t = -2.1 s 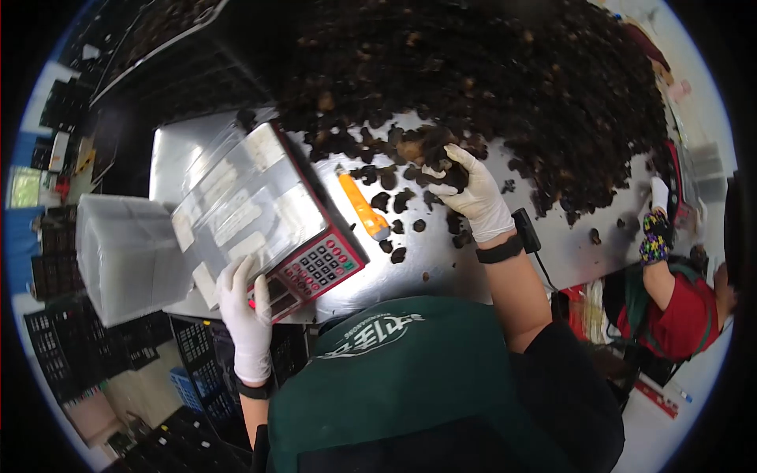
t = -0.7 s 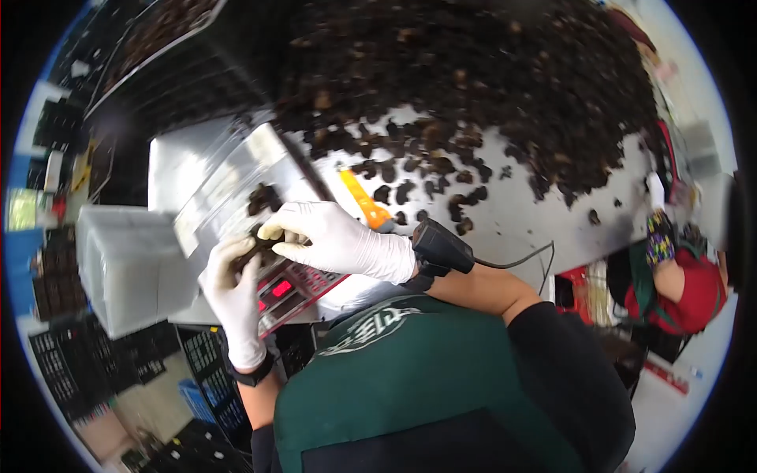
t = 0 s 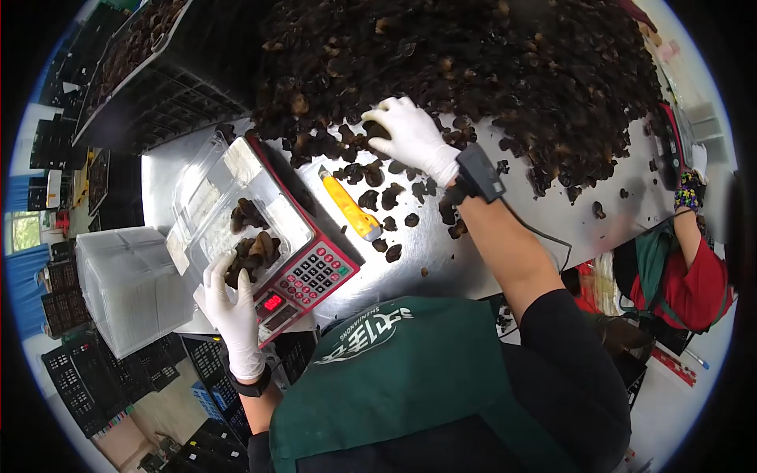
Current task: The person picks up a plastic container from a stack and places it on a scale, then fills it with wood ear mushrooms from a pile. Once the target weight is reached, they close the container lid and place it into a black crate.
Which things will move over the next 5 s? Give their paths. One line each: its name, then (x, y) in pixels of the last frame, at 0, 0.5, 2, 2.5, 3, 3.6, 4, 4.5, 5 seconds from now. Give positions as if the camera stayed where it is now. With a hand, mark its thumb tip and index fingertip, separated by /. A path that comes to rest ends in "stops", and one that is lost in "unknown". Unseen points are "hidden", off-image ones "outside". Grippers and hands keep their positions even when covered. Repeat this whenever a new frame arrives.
handful of wood ear mushrooms: (376, 130) (406, 130) (238, 249) (252, 244) stops
small bunch of wood ear mushrooms: hidden hidden hidden hidden (454, 205) (383, 170) (398, 179) (473, 179) (487, 179)
dark wood ear mushroom piece: hidden hidden hidden hidden hidden (216, 231) (203, 268) (330, 258) (484, 295)
left hand: (243, 276)/(232, 256) (241, 280)/(226, 257) (232, 286)/(218, 271) (236, 260)/(222, 234) (236, 276)/(218, 249) (213, 250)/(208, 236) (210, 259)/(205, 255) (321, 271)/(316, 260) (476, 291)/(486, 275)
right hand: (377, 135)/(372, 120) (401, 112)/(387, 111) (256, 275)/(245, 264) (550, 297)/(549, 282) (447, 207)/(454, 197) (375, 176)/(379, 169) (378, 187)/(394, 183) (453, 180)/(454, 177) (484, 187)/(483, 174)

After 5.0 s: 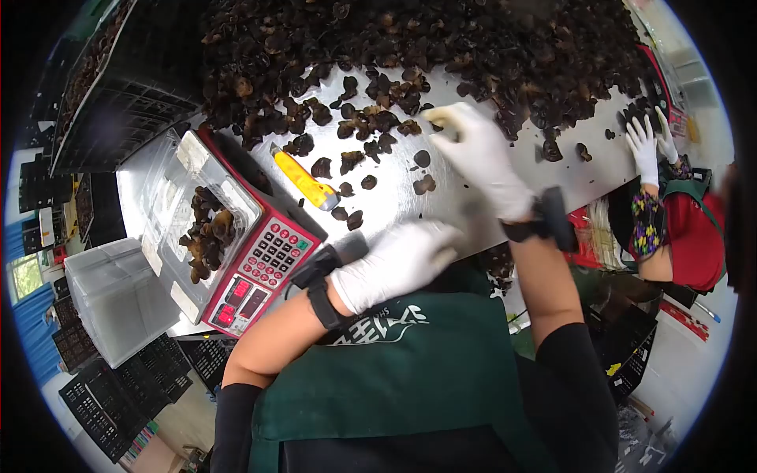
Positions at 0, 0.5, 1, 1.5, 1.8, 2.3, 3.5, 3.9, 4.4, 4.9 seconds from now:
small bunch of wood ear mushrooms: (442, 125) (554, 139) (554, 144) (439, 125) (393, 123) (350, 116) (179, 246) (192, 234) hidden hidden
handful of wood ear mushrooms: hidden (383, 128) (364, 96) (306, 113) (336, 220) (251, 296) (161, 261) (185, 253) hidden hidden
bunch of small mushroom scraps: hidden hidden hidden hidden hidden hidden hidden hidden (375, 157) (351, 149)
left hand: (446, 250)/(456, 232) (378, 118)/(378, 107) (370, 96)/(364, 88) (293, 102)/(302, 92) (323, 202)/(339, 200) (245, 284)/(249, 274) (153, 264)/(151, 262) (189, 281)/(181, 279) (346, 212)/(338, 198) (374, 195)/(314, 168)
right hand: (439, 133)/(435, 120) (542, 130)/(552, 122) (540, 136)/(549, 132) (425, 123)/(433, 116) (383, 128)/(383, 114) (337, 126)/(337, 115) (184, 273)/(157, 243) (288, 189)/(272, 167) (422, 121)/(423, 89) (320, 115)/(308, 93)

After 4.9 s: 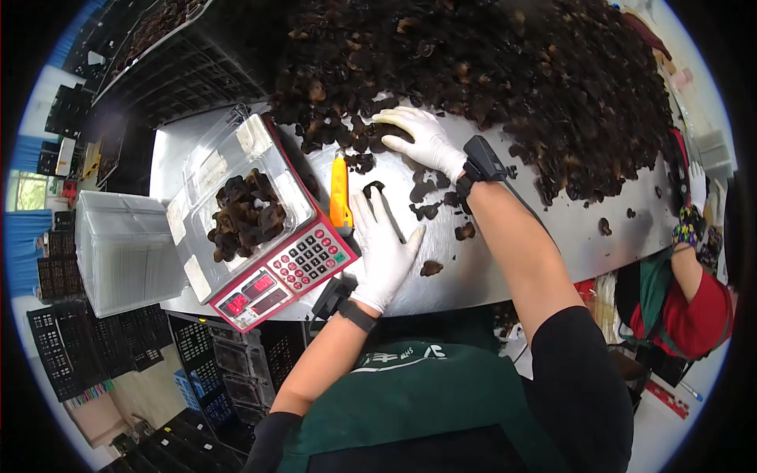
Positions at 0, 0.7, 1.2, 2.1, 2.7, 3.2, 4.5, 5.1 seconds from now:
bunch of small mushroom scraps: (408, 180) (463, 209) (466, 221) (589, 320) hidden hidden hidden hidden
left hand: (418, 228)/(371, 188) (464, 220)/(436, 179) (465, 273)/(434, 215) (584, 330)/(610, 293) (549, 238)/(554, 223) (491, 267)/(511, 237) (530, 262)/(539, 245) (417, 274)/(423, 249)
right hand: (387, 141)/(380, 117) (446, 181)/(432, 171) (477, 199)/(467, 166) (600, 304)/(599, 296) (575, 249)/(582, 227) (605, 281)/(608, 278) (599, 218)/(604, 200) (624, 188)/(620, 179)

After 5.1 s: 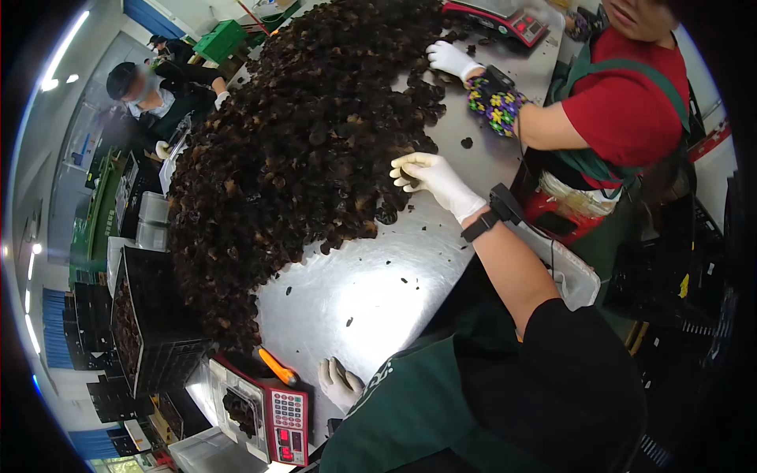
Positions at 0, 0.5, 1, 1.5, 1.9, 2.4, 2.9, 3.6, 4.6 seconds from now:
handful of wood ear mushrooms: hidden hidden (315, 303) (323, 298) (323, 298) (323, 298) (323, 298) (317, 302) (269, 383)
left hand: (346, 374)/(331, 361) (346, 374)/(332, 361) (347, 374)/(331, 361) (344, 376)/(331, 363) (343, 376)/(331, 363) (343, 376)/(331, 362) (342, 376)/(331, 363) (347, 378)/(336, 362) (269, 399)/(242, 389)
right hand: (405, 166)/(395, 166) (368, 182)/(357, 162) (329, 315)/(306, 298) (393, 179)/(390, 172) (400, 162)/(400, 161) (418, 176)/(420, 167) (398, 191)/(392, 185) (301, 299)/(302, 292) (243, 385)/(246, 390)

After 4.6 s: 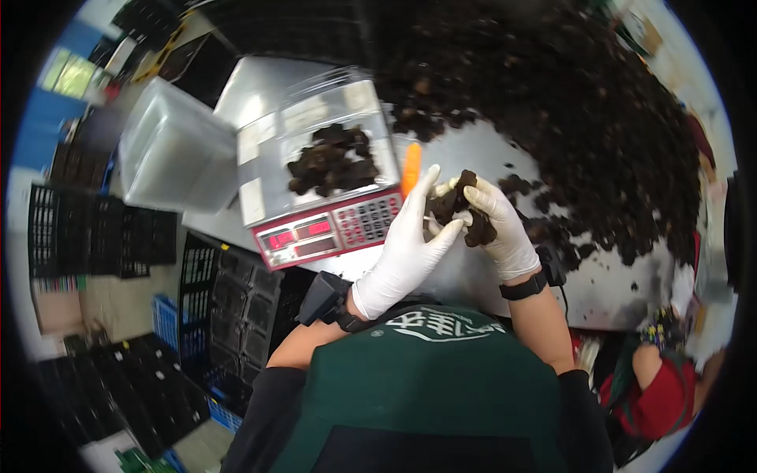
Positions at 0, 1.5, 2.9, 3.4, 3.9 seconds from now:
handful of wood ear mushrooms: (461, 209) (333, 157) (326, 165) stops
handful of wood ear mushrooms: hidden (521, 224) (532, 232) (547, 236) (528, 261)
left hand: (451, 223)/(431, 170) (328, 161)/(317, 129) (527, 230)/(544, 225) (543, 227)/(553, 227) (536, 265)/(538, 259)
right hand: (471, 185)/(446, 182) (531, 230)/(535, 210) (561, 315)/(563, 313) (564, 251)/(569, 236) (551, 303)/(550, 299)

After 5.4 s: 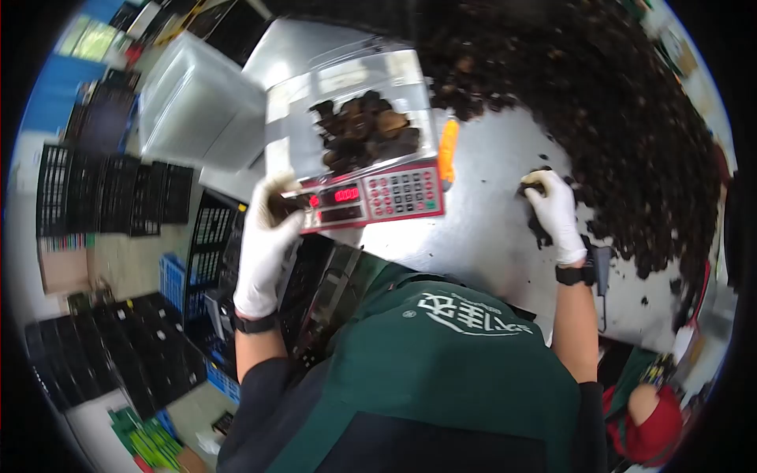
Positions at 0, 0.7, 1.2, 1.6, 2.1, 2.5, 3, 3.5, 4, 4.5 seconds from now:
clear plastic clamshell container: (360, 121) (360, 121) (360, 121) (360, 121) (369, 124) (367, 133) (377, 122) (219, 246) (239, 253) hidden
handful of wood ear mushrooms: (284, 206) (329, 142) (332, 137) hidden hidden hidden hidden hidden hidden hidden
left hand: (304, 211)/(296, 175) (313, 133)/(302, 101) (297, 86)/(297, 63) (351, 132)/(352, 107) (303, 79)/(287, 63) (300, 170)/(316, 138) (327, 175)/(308, 136) (232, 285)/(228, 277) (177, 185)/(150, 177) (157, 103)/(156, 102)
right hand: (529, 189)/(528, 179) (416, 97)/(411, 73) (531, 178)/(526, 164) (571, 230)/(572, 217) (486, 179)/(481, 159) (449, 128)/(435, 118) (430, 137)/(425, 117) (370, 202)/(358, 185) (538, 207)/(525, 195) (591, 270)/(595, 258)

